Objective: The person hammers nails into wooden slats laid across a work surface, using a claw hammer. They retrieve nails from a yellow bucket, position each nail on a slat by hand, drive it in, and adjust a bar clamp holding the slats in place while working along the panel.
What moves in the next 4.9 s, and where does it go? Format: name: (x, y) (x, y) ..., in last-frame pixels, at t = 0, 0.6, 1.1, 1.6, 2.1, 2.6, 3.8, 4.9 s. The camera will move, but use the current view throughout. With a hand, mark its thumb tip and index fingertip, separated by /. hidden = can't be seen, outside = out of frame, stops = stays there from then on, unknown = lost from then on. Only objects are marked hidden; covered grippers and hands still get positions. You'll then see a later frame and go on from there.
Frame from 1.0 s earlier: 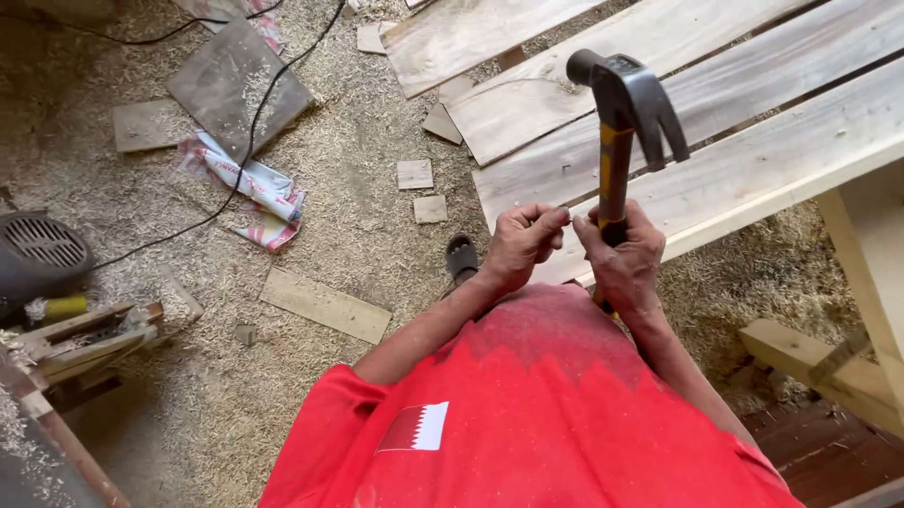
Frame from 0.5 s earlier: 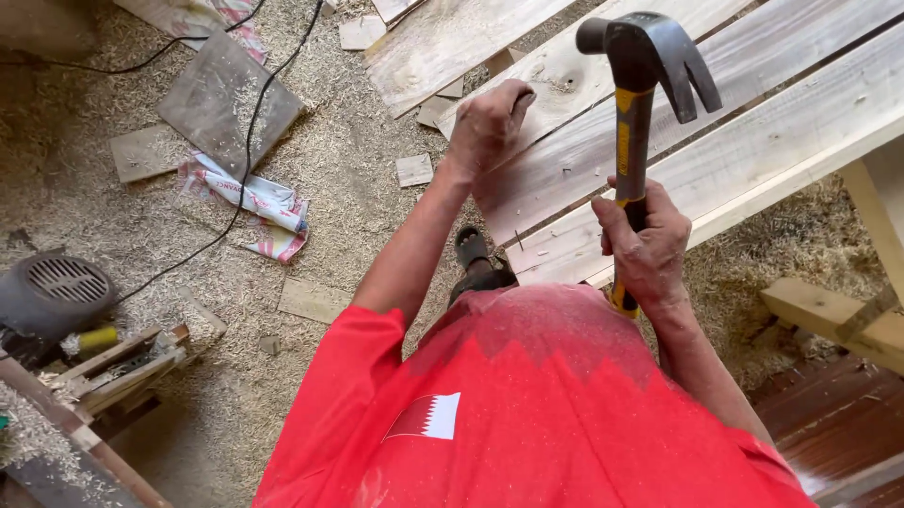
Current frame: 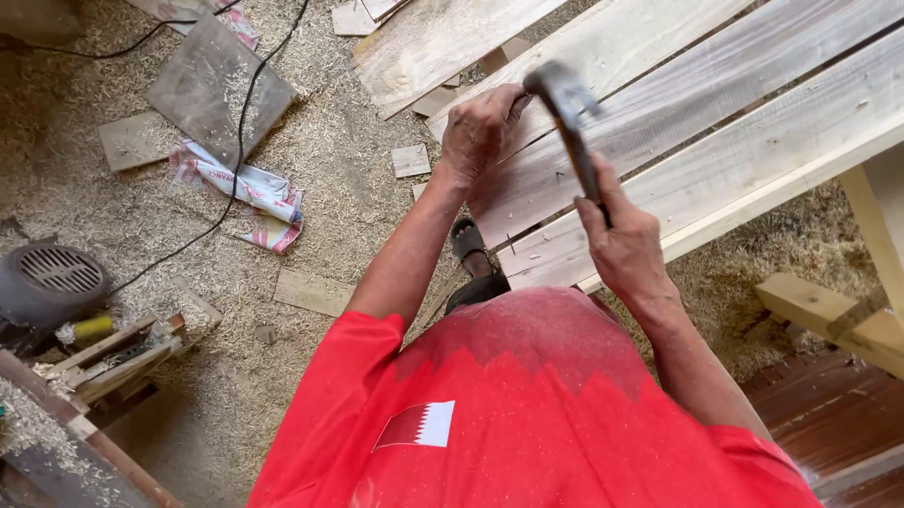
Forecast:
claw hammer with yellow and black handle: (576, 141) (535, 160) (357, 151) (348, 60) (533, 66) (556, 70) (443, 1) outside
left hand: (525, 100)/(518, 93) (535, 180)/(554, 179) (402, 175)/(441, 164) (374, 136)/(391, 151) (401, 62)/(413, 57) outside (448, 33)/(467, 76) outside
right hand: (581, 197)/(605, 145) (539, 230)/(555, 205) (391, 226)/(391, 198) (386, 135)/(393, 110) (484, 125)/(505, 124) (496, 115)/(525, 114) (436, 72)/(448, 46) outside

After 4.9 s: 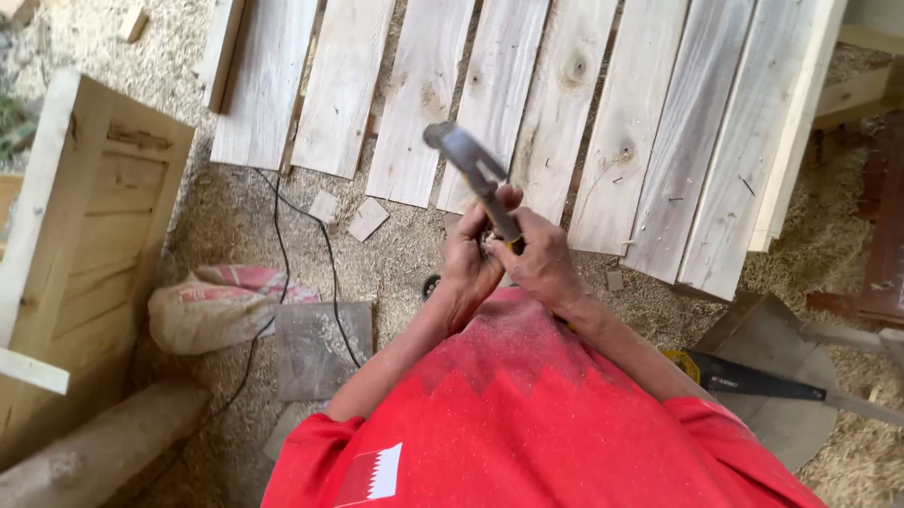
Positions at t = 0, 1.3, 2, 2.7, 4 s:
claw hammer with yellow and black handle: (484, 193) (462, 178) (514, 142) (598, 145) (541, 159)
handful of small nails: (486, 243) (455, 243) hidden hidden (476, 226)
left hand: (475, 201)/(493, 181) (436, 194)/(465, 170) (496, 212)/(504, 214) (486, 135)/(481, 135) (466, 190)/(473, 178)
right hand: (493, 243)/(505, 226) (452, 225)/(474, 214) (508, 192)/(515, 185) (577, 188)/(587, 176) (528, 204)/(545, 197)

